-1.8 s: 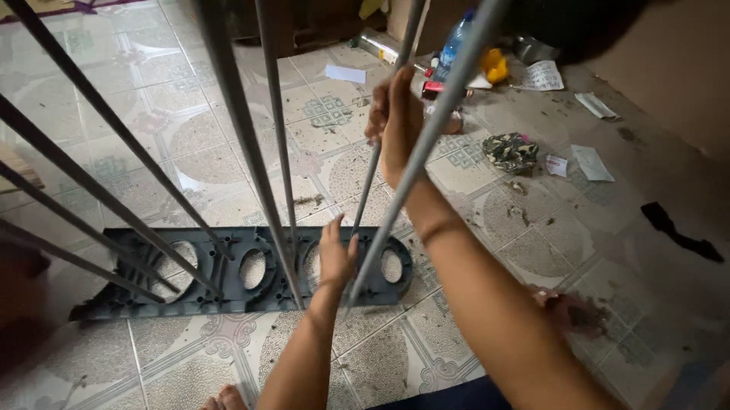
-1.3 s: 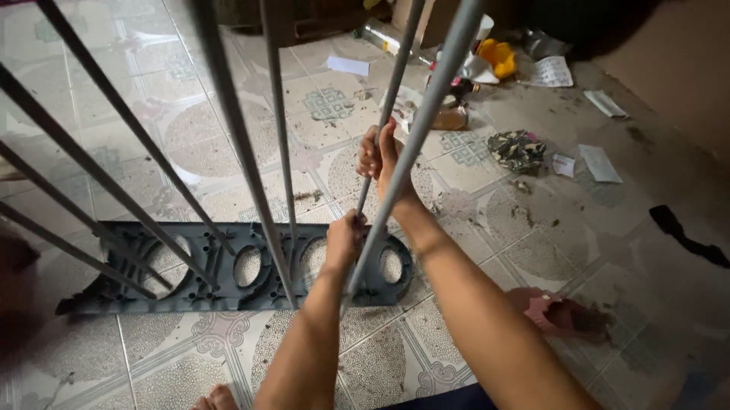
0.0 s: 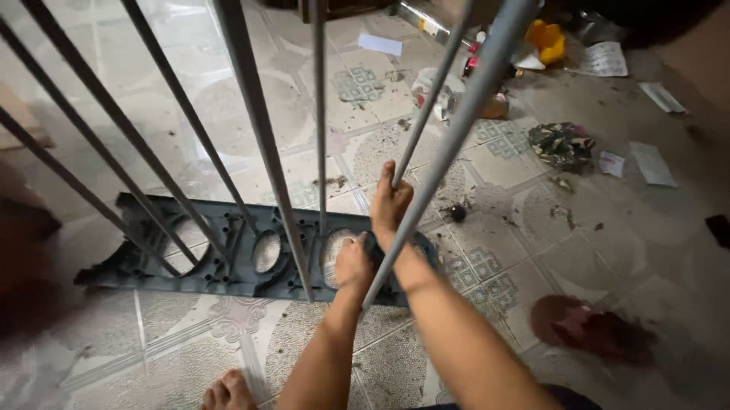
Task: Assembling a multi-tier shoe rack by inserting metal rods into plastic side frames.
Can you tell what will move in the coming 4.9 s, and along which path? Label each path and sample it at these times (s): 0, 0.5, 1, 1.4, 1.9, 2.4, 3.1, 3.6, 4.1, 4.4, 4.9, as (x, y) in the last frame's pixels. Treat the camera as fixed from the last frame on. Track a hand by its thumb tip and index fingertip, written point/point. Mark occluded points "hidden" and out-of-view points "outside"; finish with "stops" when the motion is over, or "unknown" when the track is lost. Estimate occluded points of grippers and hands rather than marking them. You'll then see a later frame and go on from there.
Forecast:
dark plastic side panel with oval holes: (257, 251) (251, 251) (249, 249) (236, 255) (237, 265) (247, 268) (243, 261) (236, 261) stops
side frame with attached metal rods: (268, 131) (307, 133) (289, 137) (325, 139) (303, 154) (317, 154) (319, 154) (318, 154) (321, 158) stops
left hand: (363, 257)/(365, 233) (360, 256)/(360, 228) (364, 255)/(357, 232) (356, 250)/(354, 231) (352, 253)/(348, 229) (368, 263)/(353, 228) (364, 261)/(356, 261) stops
right hand: (387, 163)/(385, 199) (376, 170)/(388, 194) (395, 161)/(379, 188) (377, 175)/(391, 194) (441, 222)/(404, 195) (394, 227)/(405, 254) (389, 219)/(401, 249) (392, 219)/(403, 249) (395, 215)/(405, 245) (394, 217)/(404, 245) (395, 222)/(402, 250)

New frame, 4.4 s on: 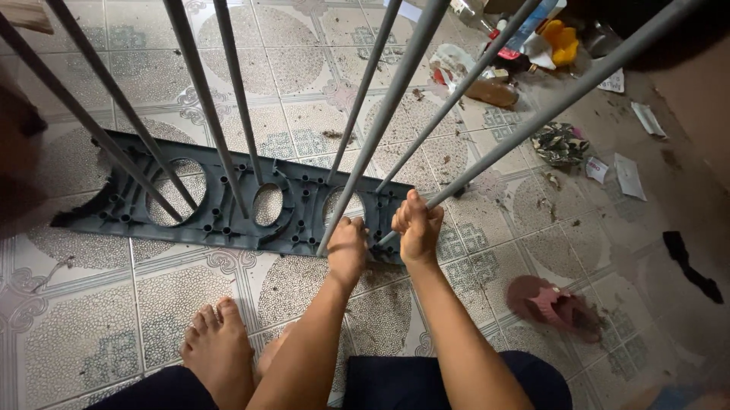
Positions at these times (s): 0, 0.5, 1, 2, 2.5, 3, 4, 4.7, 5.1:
dark plastic side panel with oval holes: (249, 203) (250, 202) (253, 203) (265, 211) (265, 211) (265, 211) (288, 211) (296, 207) (296, 207)
side frame with attached metal rods: (351, 120) (352, 121) (356, 116) (363, 109) (359, 119) (363, 119) (376, 119) (355, 107) (323, 100)
left hand: (365, 229)/(360, 229) (365, 229)/(361, 229) (366, 230)/(361, 229) (398, 249)/(401, 227) (399, 250)/(388, 257) (422, 233)/(403, 238) (384, 258)/(352, 235) (309, 244)/(309, 253) (322, 247)/(318, 242)
right hand: (414, 192)/(417, 222) (414, 198)/(414, 227) (414, 202)/(413, 230) (410, 205)/(409, 233) (442, 202)/(420, 226) (485, 168)/(456, 205) (472, 165)/(462, 203) (470, 165)/(458, 206) (448, 173)/(441, 211)

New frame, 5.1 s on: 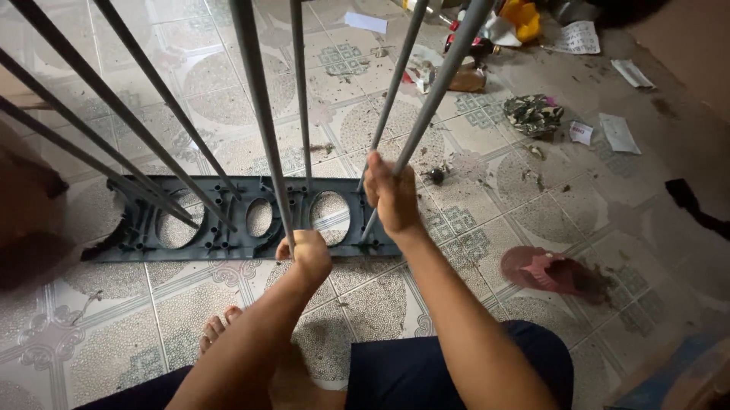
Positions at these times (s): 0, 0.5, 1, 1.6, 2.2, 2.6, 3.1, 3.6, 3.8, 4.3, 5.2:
side frame with attached metal rods: (268, 120) (266, 121) (269, 125) (268, 126) (266, 90) outside outside outside (260, 17) (265, 42) (257, 74)
left hand: (310, 255)/(305, 251) (386, 221)/(379, 233) (390, 219)/(374, 221) (387, 216)/(380, 222) (393, 230)/(384, 222) (366, 188)/(364, 165) (325, 61)/(327, 73) (326, 26)/(325, 68) (327, 46)/(323, 78) (325, 50)/(322, 82) (325, 61)/(321, 88)
right hand: (377, 156)/(385, 191) (382, 160)/(384, 193) (374, 166)/(384, 199) (369, 162)/(379, 195) (389, 156)/(387, 196) (401, 132)/(399, 171) (414, 95)/(408, 95) (423, 81)/(411, 69) (415, 90)/(399, 83) (412, 90)/(397, 86) (407, 99)/(397, 104)

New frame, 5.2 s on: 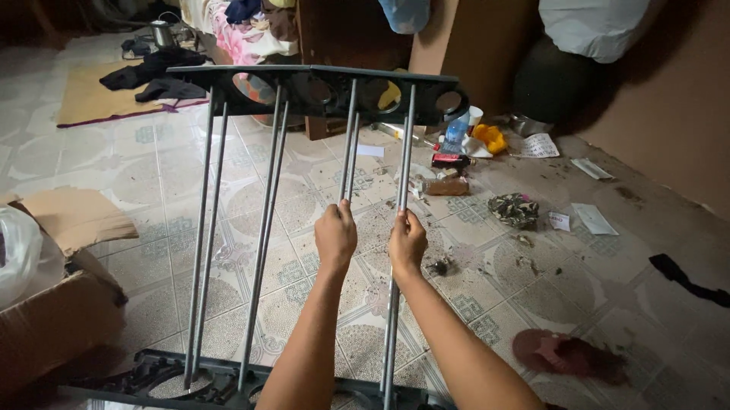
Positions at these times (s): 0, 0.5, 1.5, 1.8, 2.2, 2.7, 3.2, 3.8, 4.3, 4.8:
side frame with attached metal rods: (302, 216) (302, 220) (305, 224) (304, 224) (305, 224) (305, 224) (304, 224) (306, 224) (304, 179) (304, 186)
left hand: (344, 201)/(343, 217) (345, 203)/(343, 218) (346, 203)/(344, 221) (346, 203)/(344, 221) (345, 205)/(345, 222) (346, 205)/(345, 222) (346, 206)/(346, 222) (347, 207)/(345, 223) (348, 197)/(349, 215) (349, 224)/(361, 246)
right hand: (401, 213)/(395, 217) (399, 215)/(395, 218) (398, 218)/(395, 222) (398, 219)/(395, 224) (399, 220)/(391, 232) (399, 219)/(392, 229) (398, 220)/(391, 229) (399, 221)/(394, 227) (414, 200)/(404, 203) (422, 229)/(432, 222)

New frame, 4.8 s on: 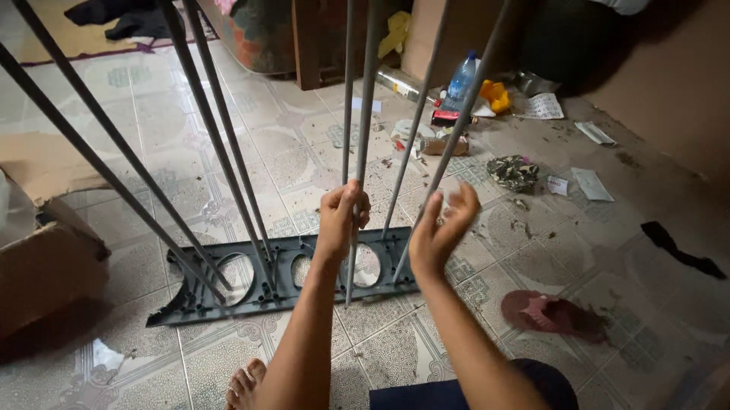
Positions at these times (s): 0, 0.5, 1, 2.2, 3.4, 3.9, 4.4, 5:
dark plastic side panel with oval holes: (287, 276) (287, 276) (288, 274) (290, 276) (283, 284) (286, 281) (286, 284) (287, 291)
side frame with attached metal rods: (302, 137) (297, 159) (294, 177) (297, 182) (288, 190) (285, 194) (280, 199) (280, 206)
left hand: (350, 183)/(361, 208) (328, 236)/(330, 242) (345, 287)/(326, 263) (345, 290)/(328, 267) (348, 292)/(325, 266) (347, 292)/(321, 266) stops
right hand: (432, 195)/(442, 188) (337, 187)/(343, 185) (342, 170)/(351, 195) (338, 171)/(347, 196) (327, 191)/(346, 205) (333, 184)/(341, 210) (335, 194)/(341, 217) (377, 230)/(350, 221)

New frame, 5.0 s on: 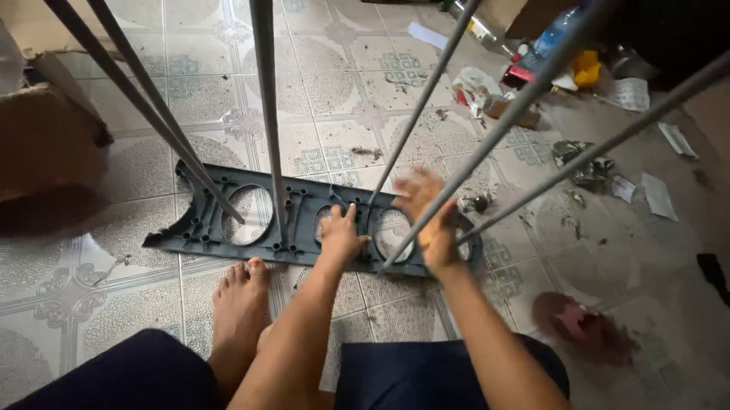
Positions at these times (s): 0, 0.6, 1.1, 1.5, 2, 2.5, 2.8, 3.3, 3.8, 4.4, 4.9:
left hand: (366, 242)/(348, 206) (359, 255)/(365, 226) (359, 259)/(363, 227) (356, 255)/(367, 230) (361, 254)/(368, 230) (356, 249)/(365, 229) (353, 248)/(367, 229) (357, 252)/(364, 228) (355, 250)/(362, 229) (355, 244)/(364, 226) (355, 244)/(366, 227)
right hand: (454, 194)/(414, 170) (406, 178)/(404, 211) (396, 168)/(396, 204) (402, 164)/(403, 198) (393, 158)/(391, 194) (390, 166)/(388, 201) (393, 166)/(390, 200) (392, 169)/(393, 200) (396, 167)/(394, 198) (428, 172)/(426, 206) (395, 159)/(393, 193)

